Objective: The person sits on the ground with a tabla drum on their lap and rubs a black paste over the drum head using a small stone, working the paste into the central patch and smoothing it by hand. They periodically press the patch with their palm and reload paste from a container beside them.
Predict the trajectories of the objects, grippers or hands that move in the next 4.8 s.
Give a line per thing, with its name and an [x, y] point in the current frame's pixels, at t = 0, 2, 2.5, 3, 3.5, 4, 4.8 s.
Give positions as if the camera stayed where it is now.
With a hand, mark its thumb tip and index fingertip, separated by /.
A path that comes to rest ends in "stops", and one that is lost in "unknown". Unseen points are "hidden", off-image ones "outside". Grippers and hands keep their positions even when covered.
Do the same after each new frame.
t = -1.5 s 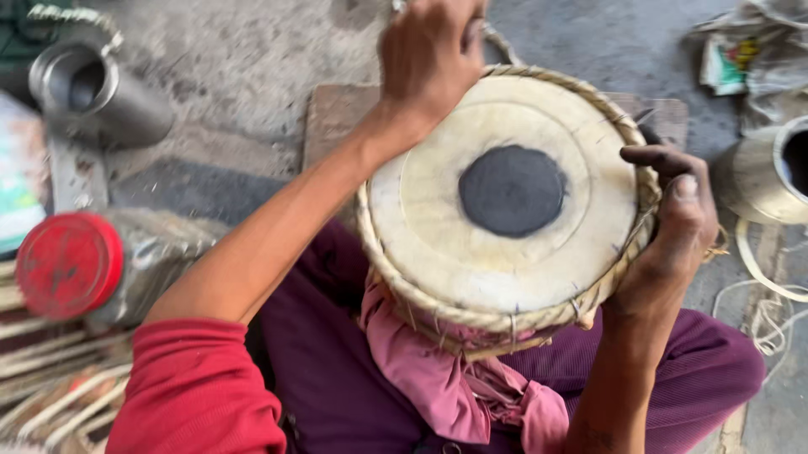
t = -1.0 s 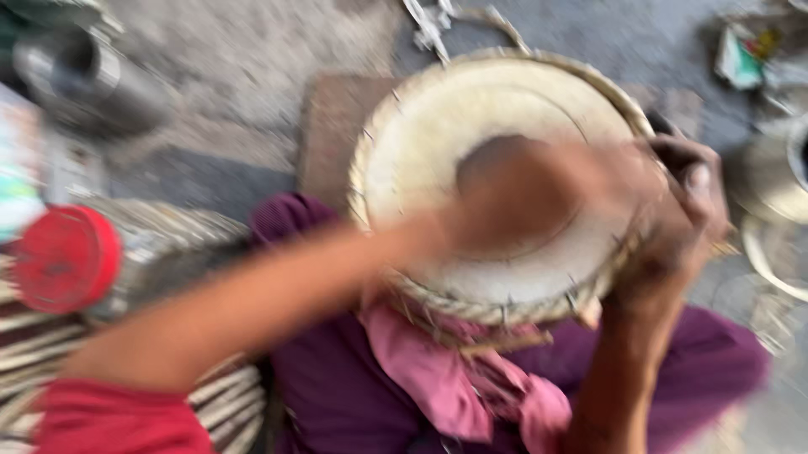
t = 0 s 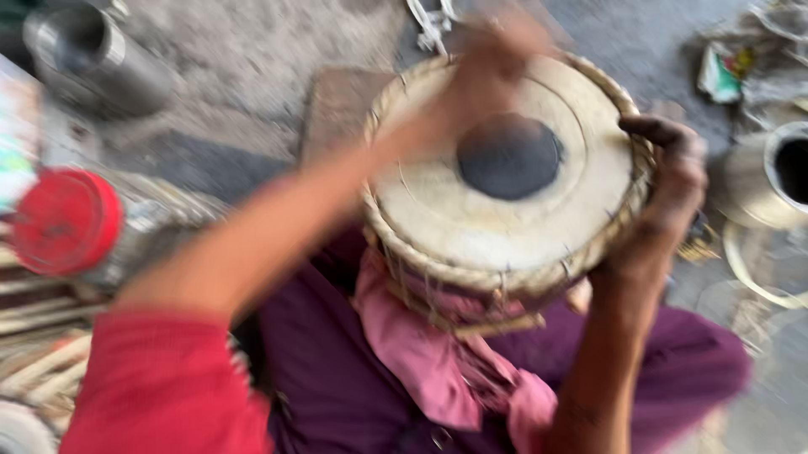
tabla drum with cream head and black patch: [509, 189] [486, 171] [496, 179] [500, 184] [502, 188] [514, 203] [525, 202]
left hand: [570, 132]/[566, 128] [569, 101]/[562, 101] unknown
right hand: [705, 158]/[632, 133] [688, 126]/[635, 143] [674, 126]/[646, 128] [673, 144]/[641, 150] [707, 166]/[647, 173] [694, 167]/[662, 166] [662, 187]/[657, 175]

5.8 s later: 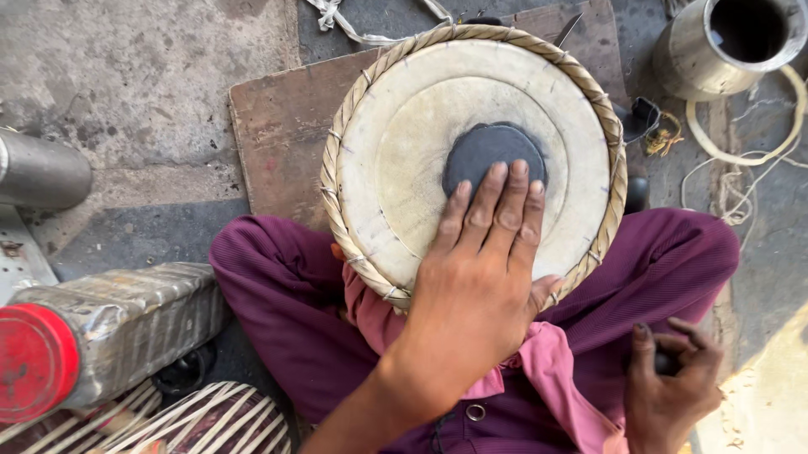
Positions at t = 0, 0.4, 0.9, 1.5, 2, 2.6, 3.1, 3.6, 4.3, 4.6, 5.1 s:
tabla drum with cream head and black patch: [473, 174] [473, 170] [473, 170] [473, 170] [499, 160] [522, 127] [527, 132] [549, 134] [559, 150] [556, 142] [512, 201]
smooth black polishing stone: [664, 362] [670, 353] [676, 337] [617, 228] [506, 191] [561, 106] hidden hidden [604, 135] [599, 160] [699, 96]
left hand: [551, 287]/[528, 187] [559, 382]/[587, 336] [676, 413]/[627, 326] [541, 351]/[512, 327] [457, 251]/[465, 224] [512, 210]/[504, 190] [542, 206]/[527, 207] [560, 217]/[551, 216] [539, 214]/[538, 208] [536, 218]/[526, 215] [448, 295]/[424, 309]
right hand: [652, 321]/[686, 326] [779, 325]/[725, 300] outside/[773, 278] [769, 119]/[623, 149] [525, 117]/[526, 97] [571, 80]/[566, 45] [611, 72]/[596, 72] [704, 81]/[685, 88] [680, 91]/[668, 87] [658, 106]/[645, 101] [772, 63]/[698, 66]

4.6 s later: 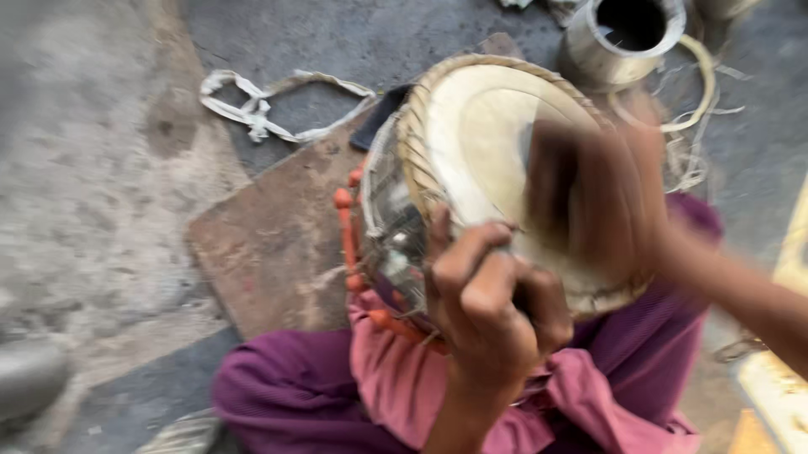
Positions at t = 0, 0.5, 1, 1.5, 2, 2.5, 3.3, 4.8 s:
tabla drum with cream head and black patch: [505, 195] [487, 263] [465, 257] [468, 262] [459, 253] [450, 255] [451, 243] [437, 244]
smooth black polishing stone: [550, 189] [613, 88] hidden hidden hidden hidden hidden hidden
left hand: [514, 278]/[504, 286] [460, 375]/[442, 402] [432, 415]/[408, 445] [462, 411]/[467, 396] [573, 371]/[511, 275] [525, 357]/[453, 279] [568, 336]/[500, 227] [522, 402]/[482, 326]
right hand: [582, 132]/[569, 124] [662, 45]/[602, 64] [583, 106]/[548, 120] [557, 143]/[546, 138] [538, 134]/[528, 133] [529, 135]/[517, 138] [540, 128]/[520, 136] [550, 254]/[544, 254]

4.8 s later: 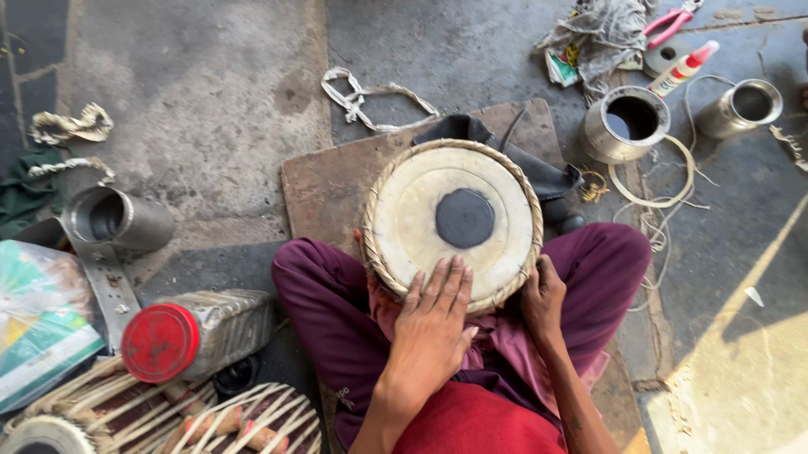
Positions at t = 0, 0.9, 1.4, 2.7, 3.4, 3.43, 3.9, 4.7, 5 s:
left hand: [476, 340]/[466, 278] [515, 219]/[498, 160] [500, 241]/[485, 194] [517, 257]/[501, 197] [510, 243]/[486, 178] [510, 243]/[486, 178] [510, 244]/[487, 179] [508, 244]/[486, 181] [503, 248]/[483, 191]

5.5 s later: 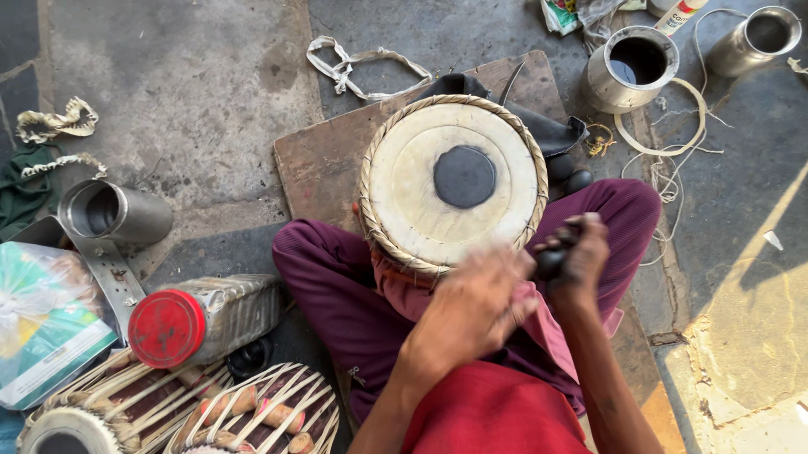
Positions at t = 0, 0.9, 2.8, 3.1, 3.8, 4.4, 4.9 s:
tabla drum with cream head and black patch: [453, 187] [453, 187] [463, 163] [480, 162] stops
smooth black polishing stone: [550, 262] [560, 279] hidden [499, 133] [537, 119] [550, 96] [550, 100]
left hand: [541, 287]/[530, 238] [569, 308]/[528, 261] [460, 203]/[430, 185] [470, 197]/[441, 169] [465, 172]/[438, 137] [460, 178]/[447, 145] [478, 187]/[464, 165]
right hand: [597, 213]/[577, 222] [682, 195]/[608, 209] unknown

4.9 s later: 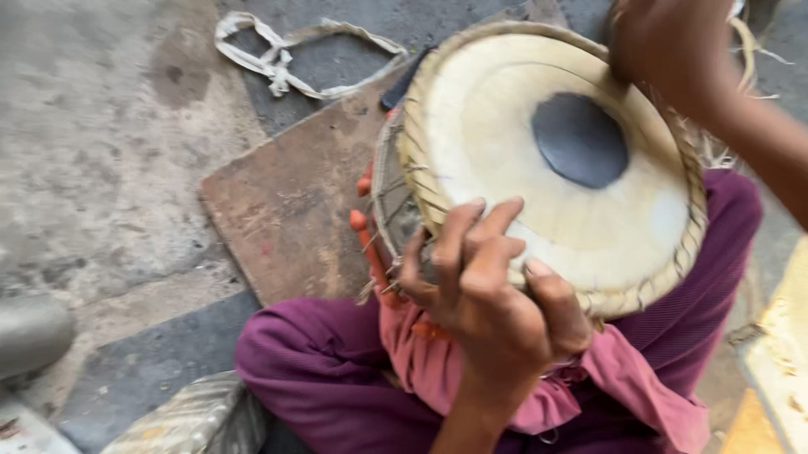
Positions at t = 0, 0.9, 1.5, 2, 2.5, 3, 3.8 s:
tabla drum with cream head and black patch: [543, 179] [559, 151] [559, 171] [536, 244] [501, 237] [496, 242] [481, 239]
smooth black polishing stone: [624, 63] [616, 132] [604, 160] hidden hidden hidden hidden
left hand: [559, 234]/[539, 205] [585, 201]/[571, 162] [564, 238]/[560, 235] [478, 349]/[454, 357] [450, 375]/[423, 386] [492, 361]/[481, 325] [593, 359]/[502, 255]
right hand: outside/[620, 29] outside/[639, 41] outside/[654, 53] [640, 53]/[614, 62] [613, 99]/[588, 111] [588, 124]/[563, 137] [560, 102]/[538, 127]

